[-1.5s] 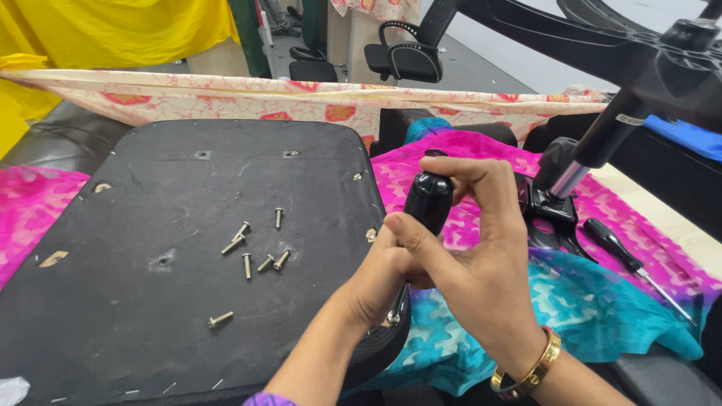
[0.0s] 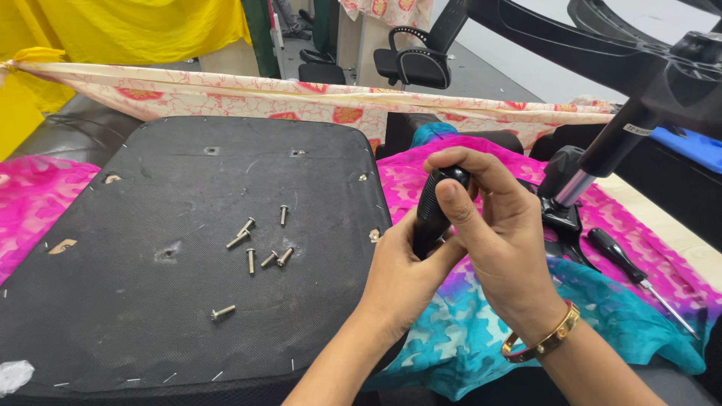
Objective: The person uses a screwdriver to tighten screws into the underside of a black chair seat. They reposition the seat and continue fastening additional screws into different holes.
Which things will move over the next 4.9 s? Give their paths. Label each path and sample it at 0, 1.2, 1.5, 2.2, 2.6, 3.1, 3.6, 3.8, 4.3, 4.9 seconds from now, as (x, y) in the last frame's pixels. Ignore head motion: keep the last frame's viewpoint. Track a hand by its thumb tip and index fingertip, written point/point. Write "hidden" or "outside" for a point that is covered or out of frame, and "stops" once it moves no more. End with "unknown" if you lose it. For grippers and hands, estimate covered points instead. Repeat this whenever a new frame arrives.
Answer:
black-handled screwdriver: (433, 217) (429, 217) (435, 217) (442, 229) (425, 231) (417, 225) (426, 221) (436, 223) (420, 217) (420, 225)
left hand: (462, 239)/(451, 243) (465, 241)/(455, 255) (462, 238)/(454, 247) (464, 259)/(450, 270) (459, 248)/(449, 267) (452, 238)/(430, 269) (459, 238)/(441, 265) (464, 242)/(443, 266) (451, 233)/(432, 264) (448, 246)/(431, 266)
right hand: (438, 188)/(430, 166) (449, 190)/(420, 169) (412, 192)/(436, 174) (417, 205)/(451, 185) (437, 217)/(421, 184) (438, 213)/(417, 180) (455, 201)/(426, 169) (424, 205)/(443, 176) (439, 199)/(425, 166) (427, 214)/(421, 178)

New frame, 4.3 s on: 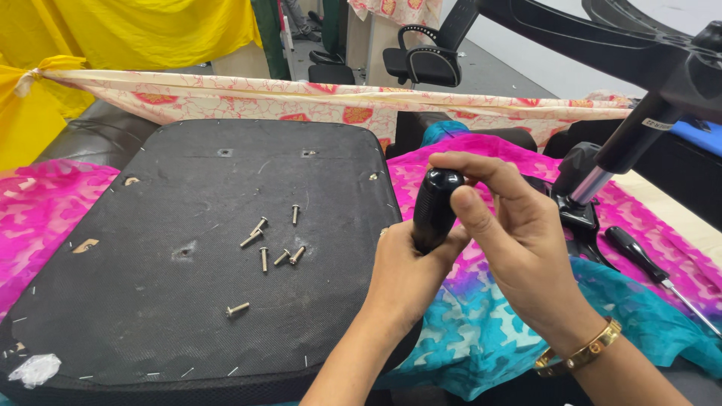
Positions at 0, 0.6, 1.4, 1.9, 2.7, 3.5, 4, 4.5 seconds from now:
black-handled screwdriver: (434, 214) (434, 222) (448, 221) (451, 223) (440, 218) (430, 228) (435, 223) (445, 223)
left hand: (465, 231)/(446, 262) (463, 243)/(445, 264) (467, 243)/(447, 269) (469, 247)/(450, 271) (464, 246)/(443, 277) (465, 253)/(440, 277) (465, 247)/(443, 275) (471, 253)/(443, 276)
right hand: (454, 196)/(439, 162) (441, 211)/(435, 175) (435, 193)/(449, 166) (435, 197)/(461, 171) (447, 183)/(462, 161) (428, 222)/(428, 175) (447, 199)/(445, 182) (475, 203)/(460, 169)

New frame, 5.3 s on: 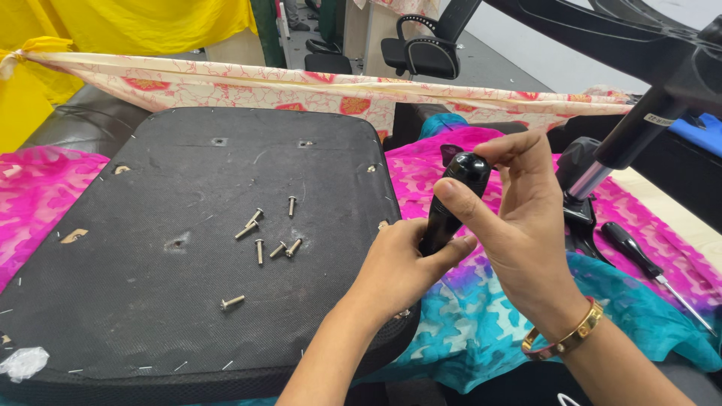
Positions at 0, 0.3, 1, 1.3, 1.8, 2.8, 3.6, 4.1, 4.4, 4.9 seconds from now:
black-handled screwdriver: (449, 210) (444, 208) (450, 207) (443, 207) (442, 206) (446, 216) (444, 211) (454, 218) (469, 223) (471, 227)
left hand: (474, 245)/(437, 270) (473, 241)/(440, 268) (471, 244)/(438, 266) (469, 243)/(440, 263) (465, 243)/(439, 259) (439, 262)/(434, 237) (451, 260)/(441, 236) (484, 247)/(464, 222) (479, 256)/(463, 273) (488, 248)/(467, 250)
right hand: (445, 186)/(478, 155) (466, 179)/(455, 146) (443, 181)/(473, 149) (455, 182)/(454, 145) (466, 170)/(448, 136) (441, 185)/(463, 155) (462, 179)/(464, 160) (438, 187)/(485, 161) (447, 193)/(506, 179) (481, 204)/(488, 181)

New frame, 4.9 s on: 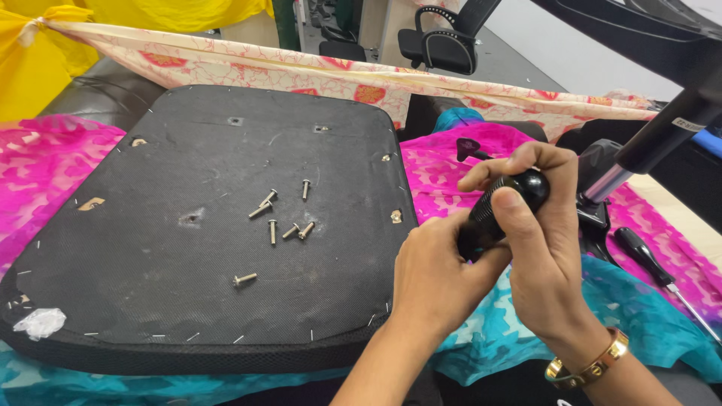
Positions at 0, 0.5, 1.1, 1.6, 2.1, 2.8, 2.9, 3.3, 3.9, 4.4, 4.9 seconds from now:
black-handled screwdriver: (490, 220) (485, 213) (477, 211) (471, 205) (458, 208) (485, 206) (482, 207) (491, 202) (462, 205) (487, 202) (496, 205)
left hand: (504, 243)/(482, 244) (497, 228)/(484, 239) (497, 245)/(480, 260) (503, 216)/(475, 208) (497, 221)/(490, 203) (516, 228)/(485, 226) (514, 227)/(495, 223) (514, 240)/(497, 248) (503, 202)/(481, 199) (510, 226)/(489, 214) (522, 225)/(498, 240)
right hand: (504, 196)/(512, 174) (453, 188)/(495, 161) (459, 198)/(476, 159) (500, 166)/(474, 152) (464, 177)/(463, 155) (471, 184)/(487, 157) (466, 182)/(482, 158) (471, 177)/(484, 162) (468, 191)/(464, 159) (474, 176)/(502, 157) (475, 174)/(516, 163)

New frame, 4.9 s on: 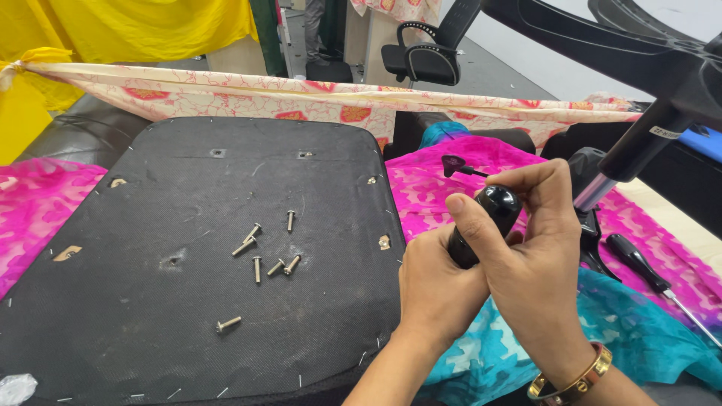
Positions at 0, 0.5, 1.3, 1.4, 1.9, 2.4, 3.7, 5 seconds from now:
black-handled screwdriver: (479, 229) (461, 230) (468, 244) (471, 243) (453, 235) (457, 240) (332, 235) (366, 223)
black chair seat: (204, 262) (204, 262) (204, 262) (204, 262) (204, 262) (204, 262) (216, 254) (223, 234)
left hand: (507, 247)/(485, 262) (494, 247)/(472, 247) (501, 258)/(474, 279) (500, 260)/(480, 277) (483, 260)/(463, 269) (481, 248)/(469, 246) (121, 269)/(62, 260) (115, 245)/(68, 295)
right hand: (456, 200)/(495, 188) (459, 216)/(462, 185) (436, 224)/(460, 205) (437, 221)/(459, 205) (460, 222)/(454, 186) (447, 226)/(450, 190) (340, 266)/(342, 232) (382, 206)/(405, 230)

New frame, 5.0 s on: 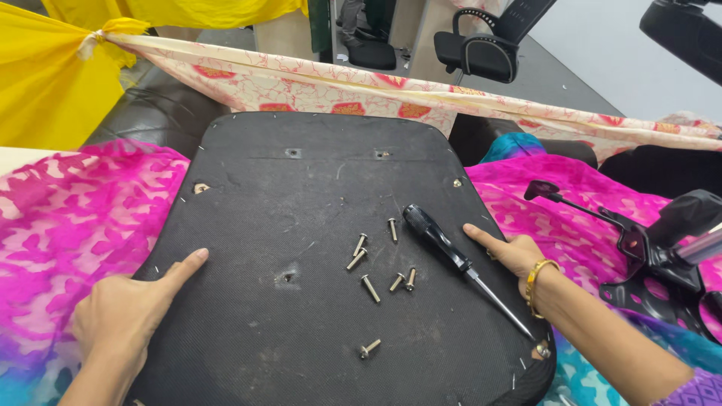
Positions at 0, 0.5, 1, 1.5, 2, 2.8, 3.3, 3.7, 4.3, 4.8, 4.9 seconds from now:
black-handled screwdriver: (446, 246) (446, 246) (435, 210) (427, 214) (416, 209) (428, 198) (435, 191) (427, 195) (417, 194) (403, 215) (401, 210)
black chair seat: (325, 265) (353, 240) (356, 241) (346, 235) (369, 231) (363, 241) stops
silver screw: (370, 289) (370, 289) (370, 289) (370, 289) (370, 289) (370, 289) (370, 289) (410, 257) (368, 268) stops
left hand: (200, 263)/(149, 312) (251, 288)/(195, 333) (344, 256)/(296, 219) (394, 307)/(362, 249) (392, 293)/(359, 243) (317, 254)/(318, 205) (435, 287)/(405, 224) (411, 265)/(409, 249) (369, 279)/(362, 258) (231, 233)/(174, 231) (230, 224)/(182, 239)
right hand: (469, 232)/(486, 257) (458, 189)/(473, 193) (439, 226)/(443, 201) (427, 228)/(440, 203) (427, 225)/(430, 205) (439, 213)/(444, 211) (446, 209)/(448, 212) (442, 212)/(441, 217) (430, 211)/(437, 210) (422, 245)/(426, 212) (442, 242)/(449, 210)

